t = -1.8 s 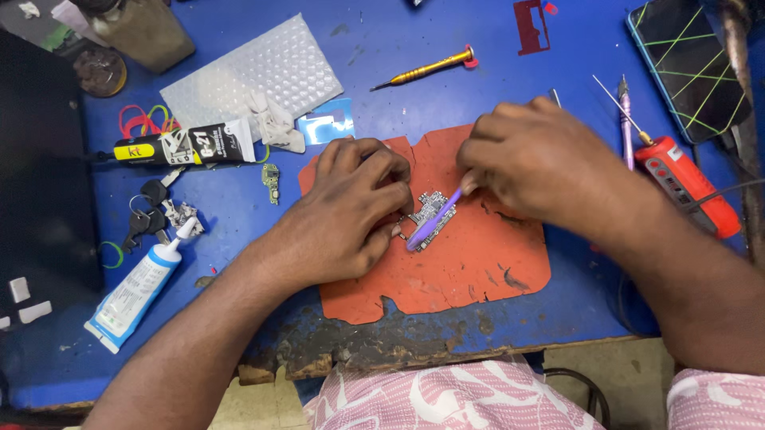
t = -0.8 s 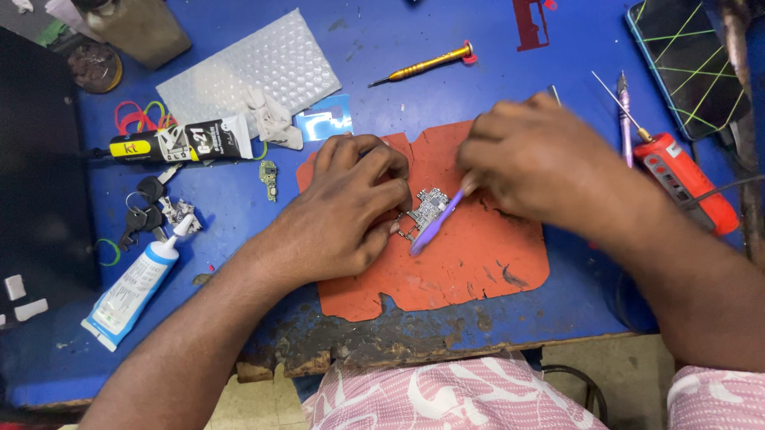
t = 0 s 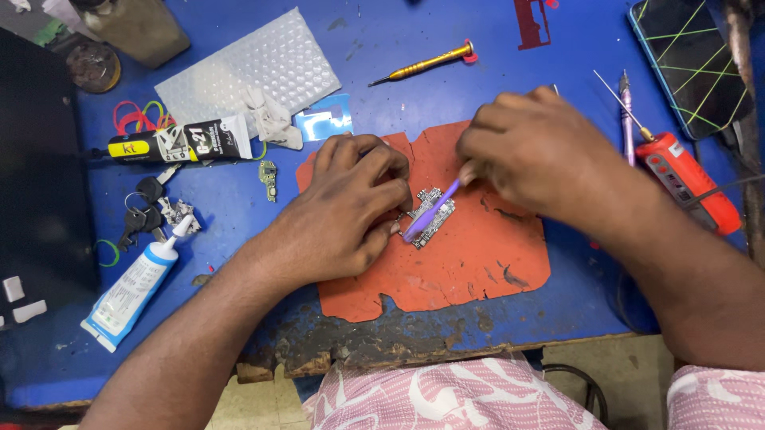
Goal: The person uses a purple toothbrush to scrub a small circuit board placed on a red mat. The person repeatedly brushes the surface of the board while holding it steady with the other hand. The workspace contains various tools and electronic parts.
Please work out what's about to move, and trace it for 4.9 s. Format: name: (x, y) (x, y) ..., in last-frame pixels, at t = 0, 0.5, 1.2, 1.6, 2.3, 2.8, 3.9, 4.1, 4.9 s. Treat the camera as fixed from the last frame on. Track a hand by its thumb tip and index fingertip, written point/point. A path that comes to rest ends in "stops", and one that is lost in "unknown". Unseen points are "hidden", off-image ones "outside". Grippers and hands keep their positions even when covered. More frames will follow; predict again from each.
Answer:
purple toothbrush: (436, 208) (459, 173) (455, 177) (440, 196) (442, 192) (461, 172) (444, 195) (461, 180) (457, 191)
right hand: (475, 175)/(479, 164) (490, 141)/(494, 129) (492, 145)/(492, 133) (481, 165)/(482, 154) (483, 160)/(486, 153) (495, 138)/(500, 129) (489, 161)/(481, 157) (495, 149)/(492, 138) (492, 157)/(490, 144)

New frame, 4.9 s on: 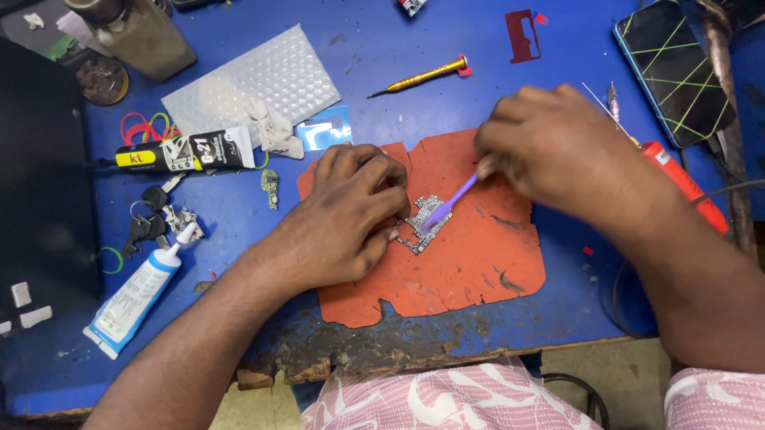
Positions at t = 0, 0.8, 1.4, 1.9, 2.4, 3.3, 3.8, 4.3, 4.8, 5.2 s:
purple toothbrush: (454, 199) (436, 236) (466, 197) (435, 221) (457, 183) (433, 210) (457, 185) (429, 221) (464, 188) (460, 200)
right hand: (488, 167)/(486, 153) (472, 208)/(474, 195) (496, 167)/(497, 152) (483, 191)/(475, 181) (485, 154)/(494, 140) (471, 183)/(469, 173) (483, 158)/(488, 146) (473, 195)/(467, 182) (494, 158)/(498, 145) (500, 168)/(487, 157)

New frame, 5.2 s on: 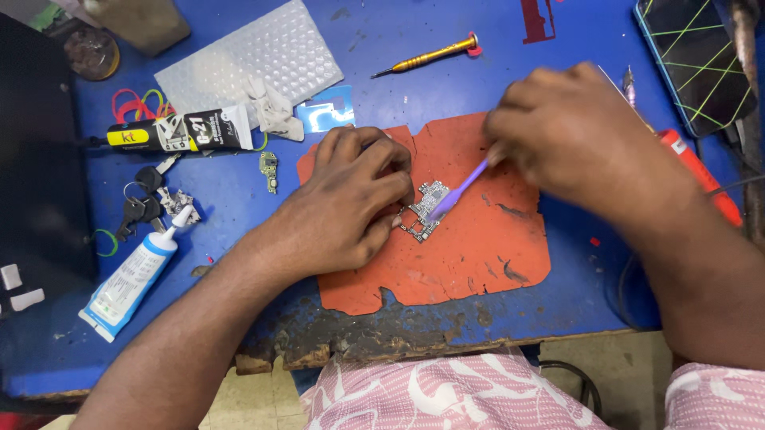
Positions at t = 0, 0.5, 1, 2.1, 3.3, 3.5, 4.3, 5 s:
purple toothbrush: (465, 185) (447, 210) (470, 179) (463, 162) (427, 200) (461, 162) (444, 185) (445, 184)
right hand: (508, 153)/(495, 140) (497, 190)/(487, 174) (498, 146)/(504, 134) (497, 132)/(502, 119) (475, 174)/(470, 161) (493, 133)/(499, 119) (482, 153)/(477, 140) (481, 152)/(481, 140)

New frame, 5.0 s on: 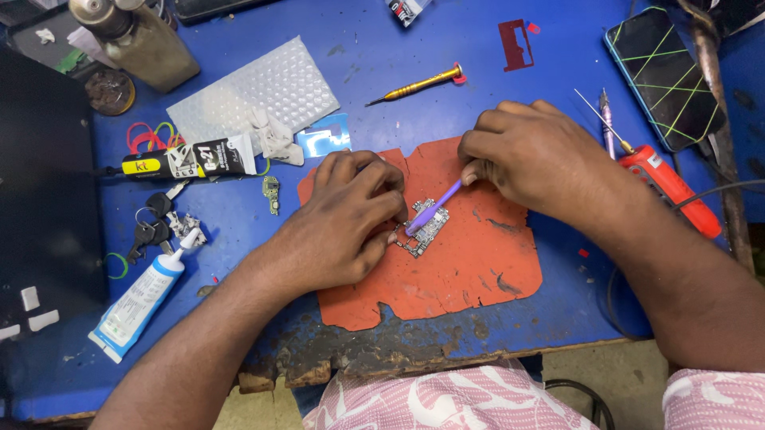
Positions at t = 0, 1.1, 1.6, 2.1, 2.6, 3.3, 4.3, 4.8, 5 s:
purple toothbrush: (439, 203) (438, 206) (438, 206) (437, 206) (440, 204) (431, 209) (439, 204) (438, 216) (452, 193)
right hand: (472, 173)/(471, 161) (465, 178)/(472, 163) (467, 177)/(472, 163) (466, 179)/(470, 162) (469, 176)/(473, 162) (474, 178)/(466, 176) (478, 175)/(473, 168) (477, 181)/(471, 176) (484, 169)/(480, 160)

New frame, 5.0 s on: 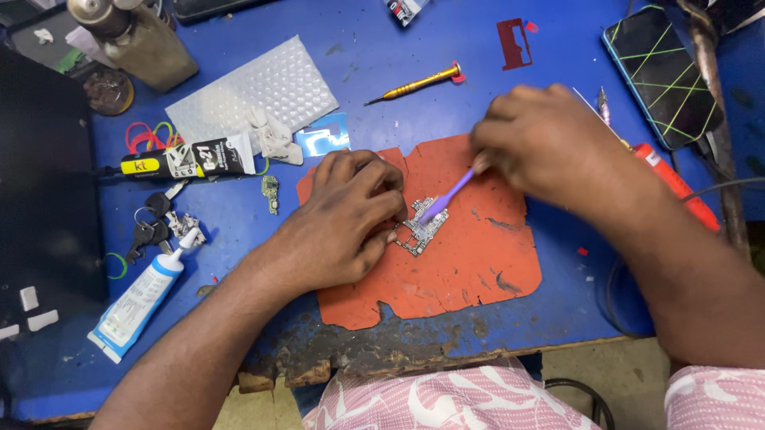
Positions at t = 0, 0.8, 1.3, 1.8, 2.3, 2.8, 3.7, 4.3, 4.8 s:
purple toothbrush: (452, 192) (431, 232) (464, 189) (441, 224) (439, 218) (444, 191) (443, 197) (426, 217) (457, 187)
right hand: (484, 168)/(480, 159) (461, 203)/(465, 189) (492, 157)/(493, 144) (488, 198)/(473, 184) (480, 186)/(471, 180) (481, 161)/(478, 152) (477, 169)/(471, 157) (469, 194)/(462, 183) (487, 159)/(486, 145)

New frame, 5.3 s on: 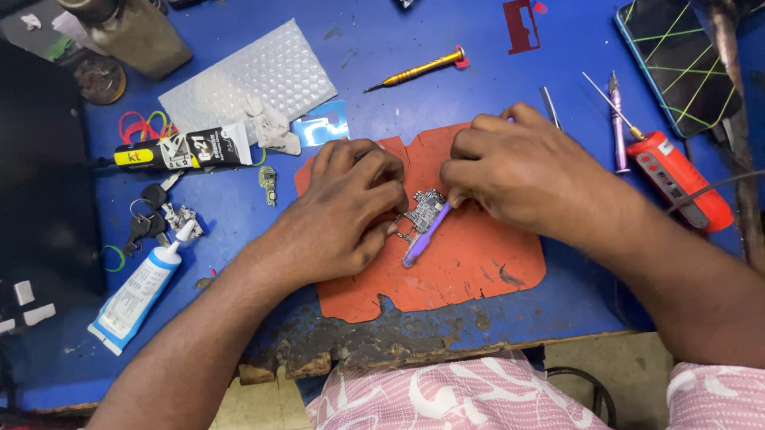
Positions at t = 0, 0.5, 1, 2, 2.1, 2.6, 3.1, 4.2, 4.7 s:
purple toothbrush: (432, 229) (469, 184) (442, 209) (464, 179) (463, 182) (451, 188) (456, 183) (447, 175) (453, 174)
left hand: (380, 229)/(394, 208) (383, 229)/(395, 209) (380, 229)/(392, 209) (407, 253)/(400, 204) (406, 249)/(399, 201) (406, 243)/(390, 192) (408, 246)/(390, 194) (404, 243)/(391, 190) (402, 242)/(389, 194)
right hand: (469, 197)/(466, 196) (498, 151)/(500, 141) (487, 189)/(472, 176) (479, 166)/(490, 131) (479, 169)/(489, 136) (475, 169)/(484, 144) (488, 160)/(490, 143) (494, 166)/(482, 148) (503, 166)/(496, 150)

